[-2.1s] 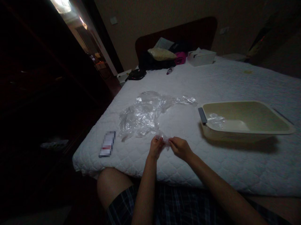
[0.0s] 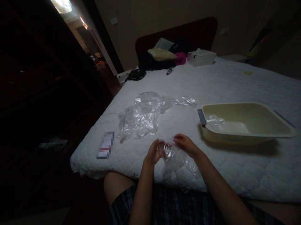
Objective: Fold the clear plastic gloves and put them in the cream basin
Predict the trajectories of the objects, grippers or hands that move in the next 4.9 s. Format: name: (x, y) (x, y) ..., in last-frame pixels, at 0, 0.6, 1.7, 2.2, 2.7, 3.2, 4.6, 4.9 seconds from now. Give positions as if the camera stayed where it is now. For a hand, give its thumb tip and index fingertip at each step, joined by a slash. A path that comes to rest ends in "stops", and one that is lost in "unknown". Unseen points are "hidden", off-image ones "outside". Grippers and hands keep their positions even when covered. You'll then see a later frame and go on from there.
left hand: (159, 139)/(165, 143) (159, 140)/(161, 140) (163, 140)/(162, 139) (159, 138)/(159, 140) (159, 138)/(159, 140) (158, 136)/(159, 140) (161, 134)/(160, 141) (160, 135)/(159, 143)
right hand: (175, 140)/(175, 138) (180, 133)/(178, 134) (182, 134)/(180, 135) (181, 138)/(181, 131) (181, 135)/(180, 136) (182, 136)/(181, 134) (180, 132)/(182, 132) (179, 133)/(181, 133)

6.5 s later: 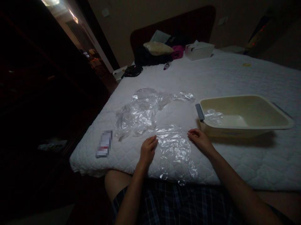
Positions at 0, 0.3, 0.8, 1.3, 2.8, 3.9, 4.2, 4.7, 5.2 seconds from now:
left hand: (154, 144)/(159, 140) (156, 144)/(160, 141) (154, 145)/(159, 141) (150, 140)/(153, 138) (157, 133)/(156, 132) (157, 134)/(156, 133) stops
right hand: (188, 134)/(189, 133) (186, 136)/(187, 136) (185, 140)/(183, 138) (186, 135)/(186, 134) (181, 129)/(180, 128) (181, 128)/(182, 129) (181, 130)/(181, 127) (181, 131)/(180, 130) (182, 131)/(181, 131)

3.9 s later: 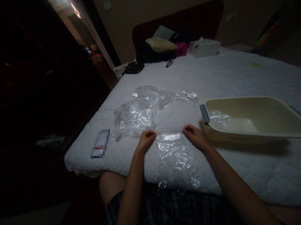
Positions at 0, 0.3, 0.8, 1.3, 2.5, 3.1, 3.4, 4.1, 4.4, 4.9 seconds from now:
left hand: (157, 135)/(155, 134) (156, 135)/(155, 134) (156, 135)/(155, 135) (156, 137)/(155, 135) (154, 141)/(154, 145) (159, 142)/(158, 142) (159, 142)/(157, 142) (158, 142)/(156, 141) (156, 145)/(157, 143) (156, 139)/(156, 137)
right hand: (183, 130)/(184, 131) (183, 132)/(182, 129) (183, 134)/(182, 132) (184, 134)/(182, 133) (188, 135)/(190, 139) (185, 139)/(185, 139) (186, 139)/(186, 139) (186, 138)/(186, 137) (188, 140)/(187, 140) (185, 134)/(185, 133)

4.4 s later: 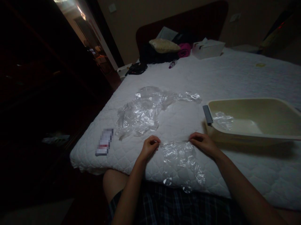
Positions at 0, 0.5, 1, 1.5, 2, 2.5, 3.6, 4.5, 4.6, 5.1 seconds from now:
clear plastic glove: (182, 162) (181, 157) (179, 158) (181, 157) (182, 157) (180, 154) (182, 156) (184, 157) (184, 157) (186, 159)
left hand: (158, 144)/(160, 143) (159, 139)/(158, 137) (158, 142)/(160, 140) (160, 139)/(160, 136) (161, 138)/(160, 136) (161, 136)/(159, 135) (160, 140)/(161, 139) (164, 145)/(165, 142) (164, 145)/(166, 143) (160, 139)/(158, 144)
right hand: (190, 140)/(190, 140) (187, 134)/(187, 133) (189, 137)/(189, 136) (189, 136)/(187, 132) (188, 135)/(187, 134) (186, 133)/(187, 132) (189, 135)/(187, 134) (188, 137)/(189, 140) (188, 137)/(190, 140) (193, 137)/(194, 137)

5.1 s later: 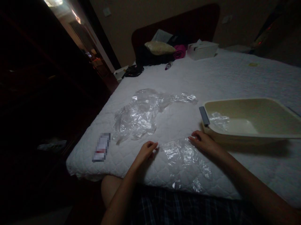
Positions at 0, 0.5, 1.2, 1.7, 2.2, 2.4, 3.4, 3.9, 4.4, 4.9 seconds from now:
clear plastic glove: (184, 161) (184, 163) (175, 152) (175, 152) (174, 156) (175, 158) (177, 158) (171, 157) (171, 154) (173, 153)
left hand: (157, 142)/(156, 147) (164, 149)/(160, 149) (159, 140)/(157, 141) (159, 142)/(157, 141) (159, 146)/(158, 143) (157, 148)/(159, 143) (156, 157)/(161, 154) (153, 146)/(154, 142) (160, 150)/(158, 147) (159, 149)/(157, 146)
right hand: (190, 139)/(192, 138) (188, 144)/(190, 142) (180, 133)/(182, 132) (184, 139)/(182, 132) (185, 140)/(184, 139) (188, 142)/(186, 142) (191, 141)/(187, 141) (180, 144)/(178, 145) (178, 143)/(177, 142) (185, 142)/(186, 140)

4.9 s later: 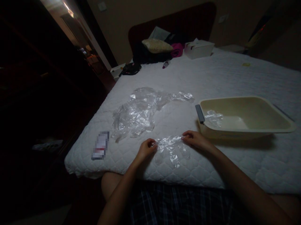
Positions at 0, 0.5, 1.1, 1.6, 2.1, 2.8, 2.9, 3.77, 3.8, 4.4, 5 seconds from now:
left hand: (157, 146)/(155, 143) (157, 142)/(155, 141) (157, 146)/(155, 143) (160, 147)/(158, 144) (157, 148)/(158, 144) (159, 149)/(158, 142) (157, 147)/(157, 144) (152, 154)/(156, 154) (151, 154)/(156, 154) (163, 158)/(163, 159) (162, 159)/(163, 159)
right hand: (182, 138)/(183, 137) (181, 133)/(182, 134) (178, 138)/(180, 136) (180, 136)/(180, 133) (180, 139)/(179, 131) (182, 139)/(182, 138) (183, 140)/(182, 139) (188, 152)/(183, 152) (188, 152)/(183, 152) (192, 147)/(185, 144) (176, 149)/(175, 152)

